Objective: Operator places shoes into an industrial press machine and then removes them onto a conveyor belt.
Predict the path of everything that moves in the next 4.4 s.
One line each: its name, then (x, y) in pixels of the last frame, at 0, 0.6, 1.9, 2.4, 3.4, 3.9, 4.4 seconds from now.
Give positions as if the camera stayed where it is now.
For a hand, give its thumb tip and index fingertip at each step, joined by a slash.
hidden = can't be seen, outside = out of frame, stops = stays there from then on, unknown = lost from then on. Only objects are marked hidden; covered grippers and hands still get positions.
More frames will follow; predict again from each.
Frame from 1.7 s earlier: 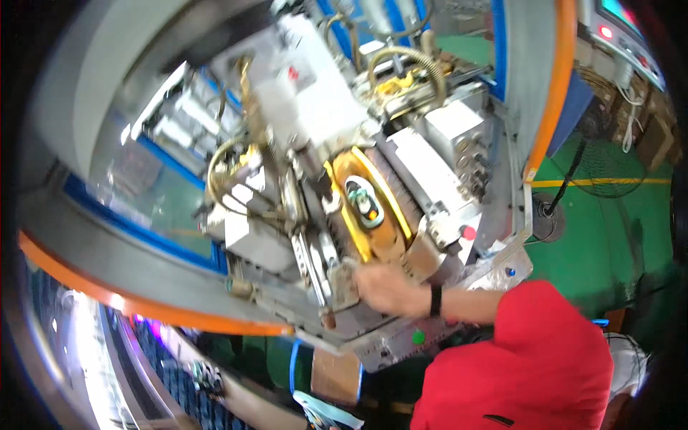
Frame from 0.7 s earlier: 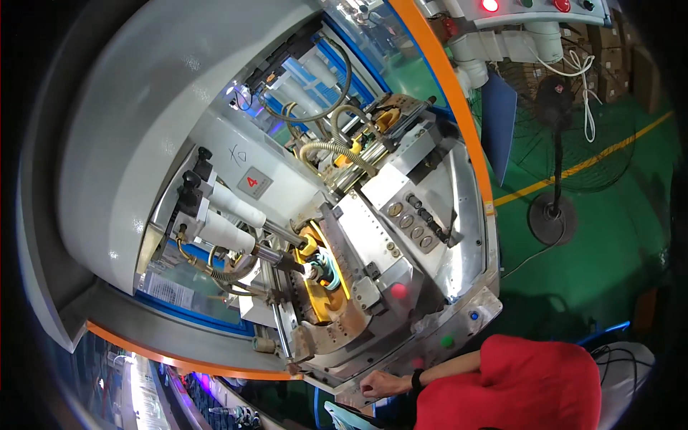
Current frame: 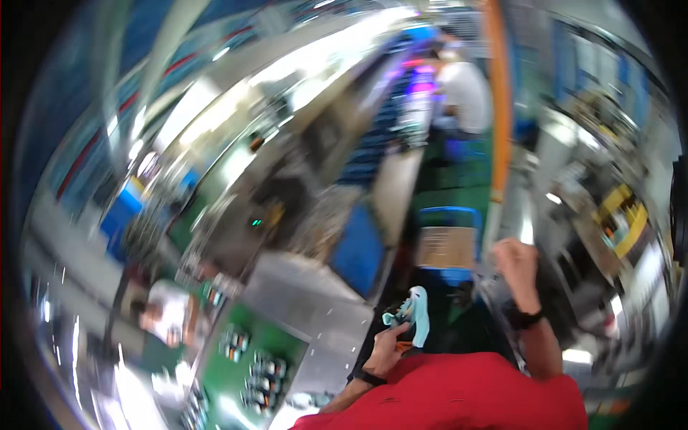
black and turquoise sneaker: (412, 317) (279, 342) hidden hidden hidden hidden hidden
black and turquoise sneaker: hidden hidden (251, 188) (497, 239) (627, 329) (597, 251) (595, 237)
black and turquoise sneaker: hidden hidden hidden (613, 268) (597, 247) (539, 226) (446, 239)
left hand: (403, 326)/(405, 323) (270, 343)/(269, 344) (246, 220)/(270, 200) (469, 259)/(473, 234) (593, 256)/(588, 247) (499, 245)/(503, 242) (417, 270)/(420, 270)
right hand: (500, 249)/(494, 258) (249, 144)/(250, 135) (268, 206)/(265, 190) (492, 259)/(507, 240) (631, 337)/(642, 338) (603, 245)/(611, 247) (524, 278)/(526, 274)

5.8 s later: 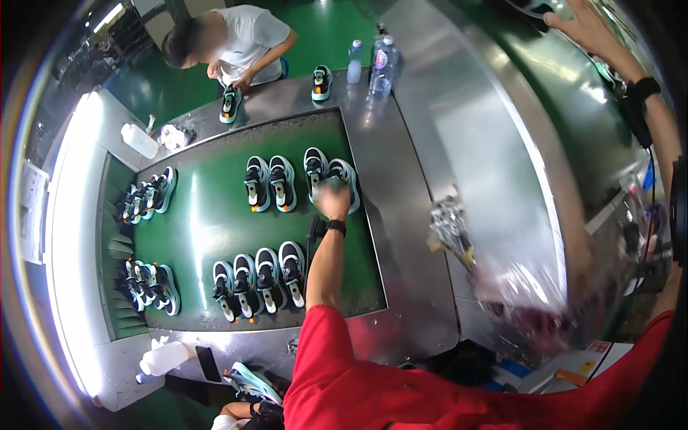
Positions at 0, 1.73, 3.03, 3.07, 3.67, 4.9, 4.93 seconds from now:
black and turquoise sneaker: (342, 183) hidden hidden hidden outside hidden hidden
black and turquoise sneaker: hidden hidden outside outside outside (324, 274) (323, 274)
left hand: (346, 190)/(330, 188) outside outside outside outside/(496, 426) (323, 274)/(307, 266) (321, 275)/(308, 268)
right hand: (554, 25)/outside outside outside outside (486, 421)/(488, 420) (627, 119)/(622, 98) (617, 105)/(609, 85)

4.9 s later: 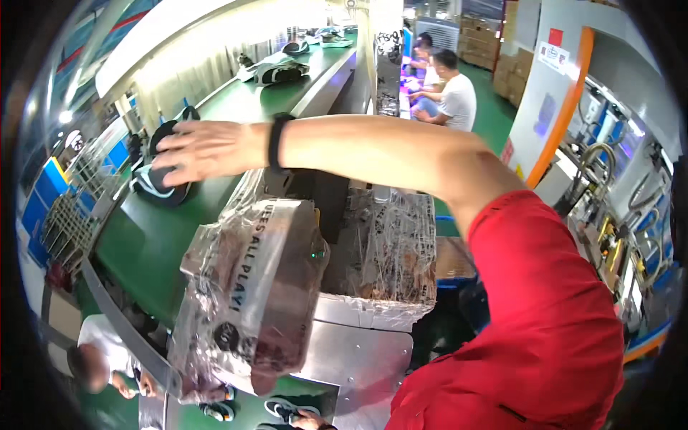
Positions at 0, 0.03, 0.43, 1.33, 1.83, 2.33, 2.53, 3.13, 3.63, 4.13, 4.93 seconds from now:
black and turquoise sneaker: (161, 172) (160, 175) (147, 174) (562, 256) (620, 306) (624, 316) (619, 285) (598, 259) (599, 260) (599, 260) hidden
black and turquoise sneaker: hidden hidden hidden hidden hidden (592, 265) (595, 270) (541, 262) (538, 282) (522, 287) (471, 342)
left hand: (298, 407)/(287, 414) (299, 409)/(288, 414) (300, 406)/(292, 409) (549, 272)/(550, 265) (602, 292)/(593, 285) (589, 275)/(585, 265) (594, 268)/(592, 269) (542, 265)/(536, 265) (538, 295)/(533, 292) (520, 289)/(516, 291) (472, 360)/(465, 354)
right hand: (192, 170)/(170, 180) (184, 174)/(165, 185) (160, 189)/(160, 170) (586, 253)/(568, 243) (617, 314)/(622, 310) (627, 319)/(631, 319) (623, 282)/(625, 288) (590, 264)/(597, 260) (527, 309)/(528, 306) (650, 207)/(653, 205) (608, 212)/(611, 209)

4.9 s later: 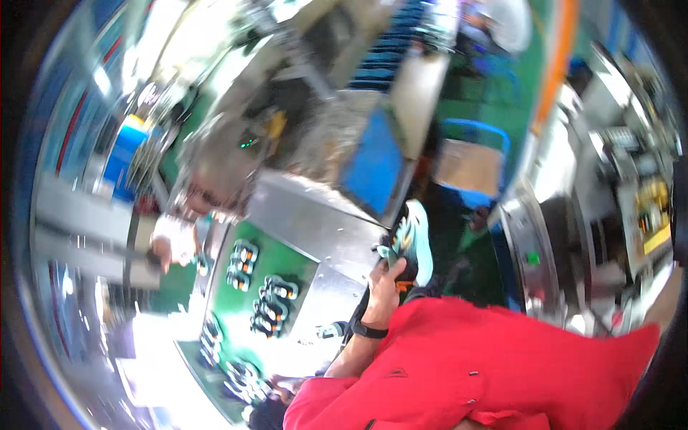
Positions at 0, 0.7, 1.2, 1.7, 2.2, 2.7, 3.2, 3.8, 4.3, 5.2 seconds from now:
black and turquoise sneaker: hidden hidden hidden hidden hidden (659, 256) (639, 231) (632, 215) (536, 182) (543, 208)
black and turquoise sneaker: (410, 245) (292, 273) (291, 272) (291, 273) hidden hidden hidden hidden hidden hidden
black and turquoise sneaker: hidden (166, 122) (169, 135) (182, 98) (236, 84) (613, 239) (626, 355) (641, 235) (651, 226) (651, 226)
left hand: (401, 264)/(402, 257) (298, 273)/(285, 279) (302, 270)/(290, 279) (294, 270)/(285, 276) (295, 173)/(352, 159) (592, 234)/(590, 214) (630, 239)/(628, 214) (591, 218)/(591, 212) (490, 184)/(490, 181) (500, 207)/(500, 203)
right hand: (663, 166)/(667, 165) (234, 47)/(212, 46) (184, 126)/(182, 120) (194, 86)/(193, 77) (286, 28)/(281, 17) (601, 260)/(614, 243) (616, 365)/(622, 370) (645, 231)/(646, 241) (606, 227)/(615, 222) unknown

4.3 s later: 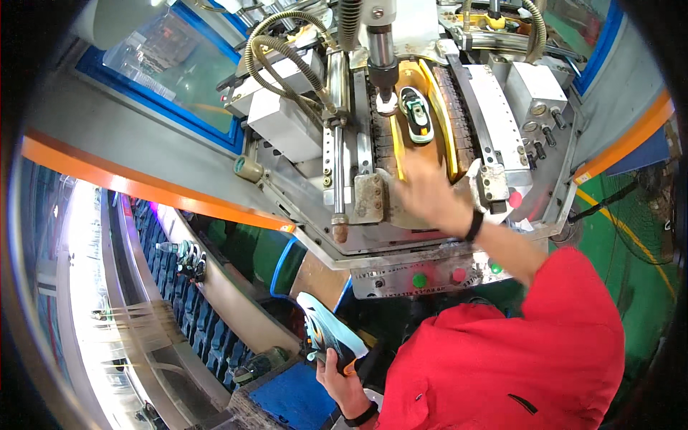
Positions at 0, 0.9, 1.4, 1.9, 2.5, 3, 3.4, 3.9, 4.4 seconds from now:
black and turquoise sneaker: (331, 334) (358, 325) (360, 358) (390, 421) outside outside outside stops
black and turquoise sneaker: outside outside outside outside outside outside outside outside (424, 275)
left hand: (328, 352)/(326, 343) (353, 342)/(349, 334) (368, 372)/(359, 365) (394, 412)/(392, 413) outside outside outside outside (409, 291)/(393, 257)
right hand: (405, 185)/(403, 168) outside (381, 0)/outside (283, 108)/(275, 93) outside outside outside outside (439, 276)/(443, 227)

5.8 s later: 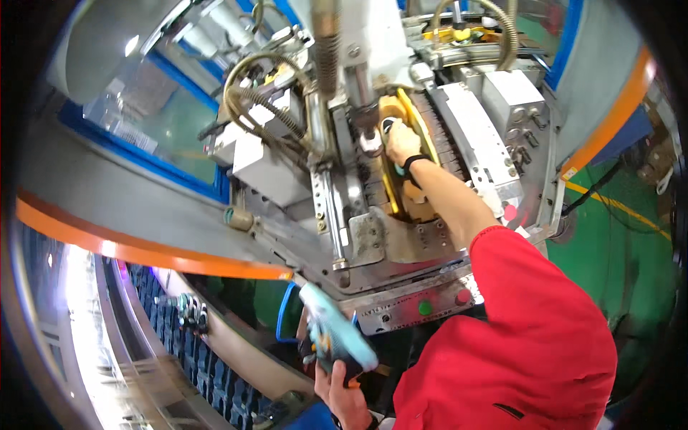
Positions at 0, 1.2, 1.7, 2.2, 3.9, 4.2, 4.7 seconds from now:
black and turquoise sneaker: (335, 335) (366, 350) (397, 409) outside hidden hidden hidden
black and turquoise sneaker: hidden hidden hidden hidden (440, 161) (440, 161) (418, 157)
black and turquoise sneaker: hidden hidden hidden hidden (422, 344) (585, 234) (511, 124)
left hand: (347, 366)/(329, 353) (370, 380)/(366, 370) (404, 414)/(402, 409) outside (395, 349)/(376, 321) (423, 173)/(399, 178) (413, 155)/(410, 156)
right hand: (391, 137)/(399, 125) (392, 310)/(384, 301) (402, 294)/(397, 292) outside (422, 322)/(414, 285) (527, 203)/(531, 172) (499, 117)/(508, 104)

